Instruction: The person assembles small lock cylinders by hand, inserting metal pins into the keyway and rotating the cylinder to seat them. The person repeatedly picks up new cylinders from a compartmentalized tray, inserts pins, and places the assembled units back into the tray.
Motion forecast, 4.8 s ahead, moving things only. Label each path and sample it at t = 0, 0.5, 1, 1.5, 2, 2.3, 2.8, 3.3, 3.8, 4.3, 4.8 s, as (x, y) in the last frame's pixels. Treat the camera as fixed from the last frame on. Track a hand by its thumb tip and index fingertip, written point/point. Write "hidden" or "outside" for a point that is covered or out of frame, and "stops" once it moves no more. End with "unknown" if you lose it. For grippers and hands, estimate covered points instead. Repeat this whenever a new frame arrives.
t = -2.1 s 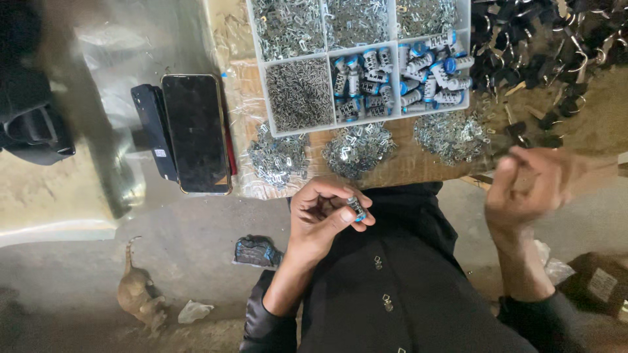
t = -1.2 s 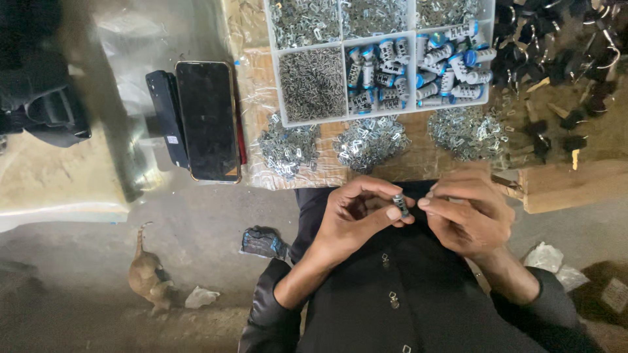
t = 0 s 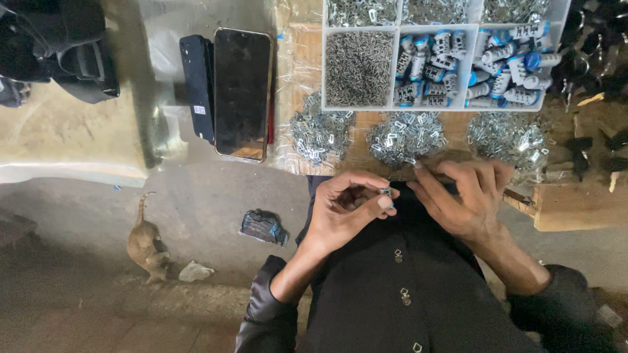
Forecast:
grey lock cylinder with blue cap: (386, 196) (400, 200) (410, 212) (392, 203) (395, 204) (390, 204) (322, 186) (348, 195) (352, 197) (333, 191) (343, 190)
left hand: (384, 201)/(384, 184) (397, 207)/(401, 189) (406, 218)/(409, 205) (389, 206)/(391, 193) (389, 206)/(394, 190) (389, 213)/(392, 200) (319, 185)/(316, 173) (343, 197)/(342, 182) (350, 203)/(352, 187) (329, 186)/(330, 177) (338, 189)/(338, 174)
right hand: (412, 185)/(418, 169) (420, 197)/(423, 196) (416, 224)/(429, 219) (417, 190)/(416, 191) (397, 200)/(422, 214) (394, 224)/(405, 216) (346, 184)/(349, 164) (355, 187)/(352, 193) (349, 194)/(361, 205) (362, 181)/(365, 171) (358, 186)/(362, 184)

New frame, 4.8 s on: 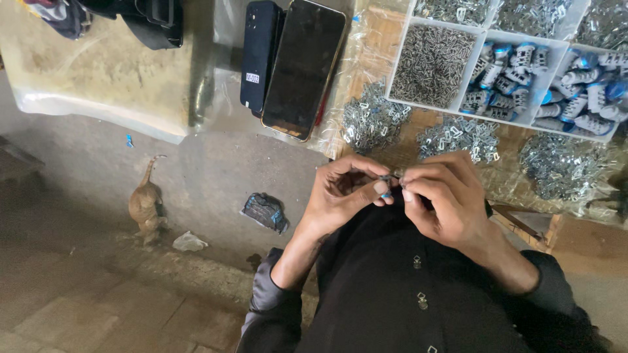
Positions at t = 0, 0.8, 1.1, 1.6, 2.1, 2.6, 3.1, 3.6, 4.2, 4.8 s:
grey lock cylinder with blue cap: (385, 188) (402, 205) (373, 190) (374, 184) (403, 195) (421, 226) (425, 208) (444, 210) (466, 218) (611, 118)
bunch of black-headed keys: outside outside outside outside outside outside outside (576, 211) (475, 215) outside
left hand: (380, 186)/(383, 171) (398, 206)/(403, 195) (373, 188)/(372, 174) (369, 184)/(368, 167) (397, 195)/(401, 178) (419, 225)/(425, 207) (429, 217)/(414, 202) (449, 223)/(447, 200) (459, 240)/(470, 219) (435, 193)/(439, 185)
right hand: (403, 187)/(410, 186) (405, 215)/(420, 205) (396, 188)/(409, 156) (398, 179)/(408, 176) (410, 199)/(429, 201) (474, 243)/(476, 217) outside (459, 205)/(454, 190) (467, 233)/(473, 195) (610, 133)/(600, 126)

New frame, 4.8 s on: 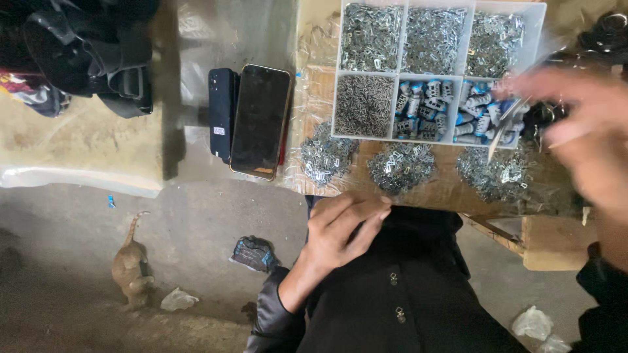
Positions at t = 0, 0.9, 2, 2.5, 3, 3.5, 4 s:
grey lock cylinder with blue cap: hidden hidden hidden hidden (359, 124) (330, 127) (331, 129)
bunch of black-headed keys: (589, 198) (589, 198) (605, 204) (593, 201) (581, 198) (564, 191) (564, 191)
left hand: (384, 209)/(384, 201) (310, 139)/(285, 112) (408, 116)/(418, 104) (418, 121)/(430, 103) (359, 127)/(346, 114) (328, 133)/(321, 116) (329, 134)/(323, 116)
right hand: (504, 140)/(498, 135) (564, 247)/(571, 244) (575, 195)/(583, 199) (612, 186)/(615, 186) (568, 184)/(576, 194) (382, 168)/(395, 146) (361, 105)/(380, 103)

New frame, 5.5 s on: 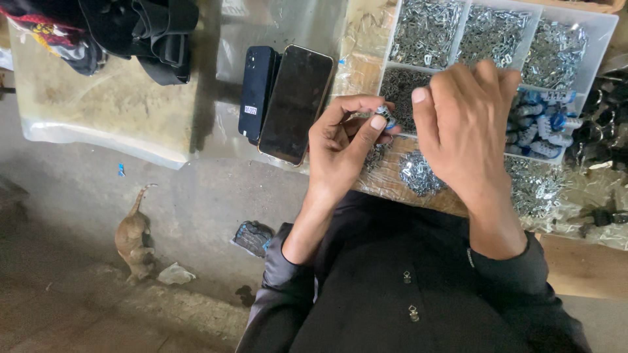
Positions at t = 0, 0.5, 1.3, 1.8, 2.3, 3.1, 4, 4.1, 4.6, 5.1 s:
grey lock cylinder with blue cap: (386, 117) (400, 117) (400, 121) (402, 122) (400, 123) (387, 110) (404, 113) (404, 116) (403, 120) (407, 125)
left hand: (380, 121)/(379, 102) (395, 123)/(395, 101) (394, 125)/(394, 104) (394, 126)/(395, 104) (391, 126)/(392, 106) (378, 113)/(376, 98) (398, 119)/(397, 99) (399, 121)/(399, 99) (398, 124)/(399, 105) (402, 128)/(404, 112)
right hand: (419, 89)/(438, 109) (418, 111)/(421, 110) (413, 113)/(421, 120) (414, 117)/(421, 121) (416, 120)/(420, 118) (408, 103)/(424, 96) (422, 107)/(424, 112) (423, 110)/(426, 115) (411, 118)/(421, 116) (412, 119)/(426, 119)

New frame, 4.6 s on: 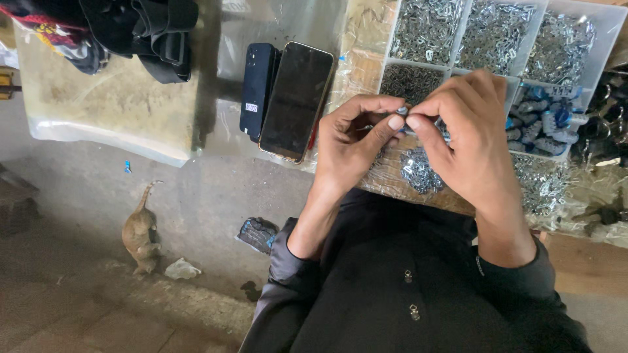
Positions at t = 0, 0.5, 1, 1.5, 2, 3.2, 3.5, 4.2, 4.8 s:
grey lock cylinder with blue cap: (403, 118) (407, 123) (396, 144) (427, 217) (439, 228) (408, 221) (419, 225) (410, 225) (419, 226)
left hand: (398, 122)/(399, 102) (402, 126)/(405, 109) (374, 142)/(384, 130) (420, 217)/(420, 203) (431, 228)/(437, 213) (407, 222)/(409, 208) (417, 230)/(420, 216) (407, 232)/(410, 221) (416, 226)/(421, 213)
right hand: (411, 116)/(421, 114) (412, 117)/(427, 116) (597, 218)/(576, 213) (474, 223)/(493, 206) (473, 229)/(479, 234) (432, 218)/(437, 206) (433, 221)/(443, 219) (425, 226)/(433, 208) (422, 221)/(433, 218)

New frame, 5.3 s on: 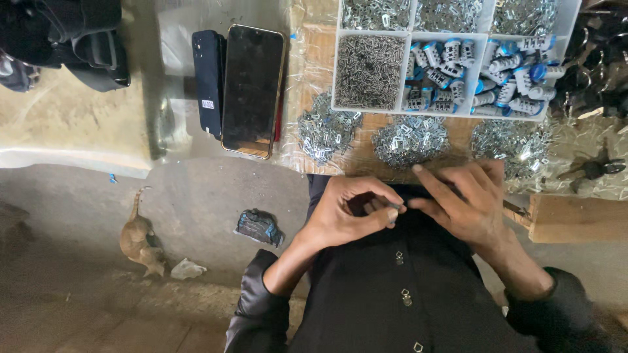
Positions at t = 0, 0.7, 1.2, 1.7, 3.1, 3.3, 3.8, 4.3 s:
grey lock cylinder with blue cap: (394, 210) (396, 208) (389, 203) (399, 203) (400, 195) (405, 224) (327, 179) (364, 196)
left hand: (394, 213)/(398, 204) (395, 212)/(397, 200) (392, 208)/(391, 194) (394, 203)/(399, 189) (397, 199)/(402, 183) (399, 228)/(404, 214) (322, 181)/(320, 166) (359, 200)/(362, 182)
right hand: (411, 203)/(417, 174) (434, 178)/(435, 176) (425, 194)/(439, 186) (414, 212)/(421, 217) (408, 199)/(413, 196) (407, 231)/(422, 215) (353, 183)/(352, 161) (374, 201)/(374, 195)

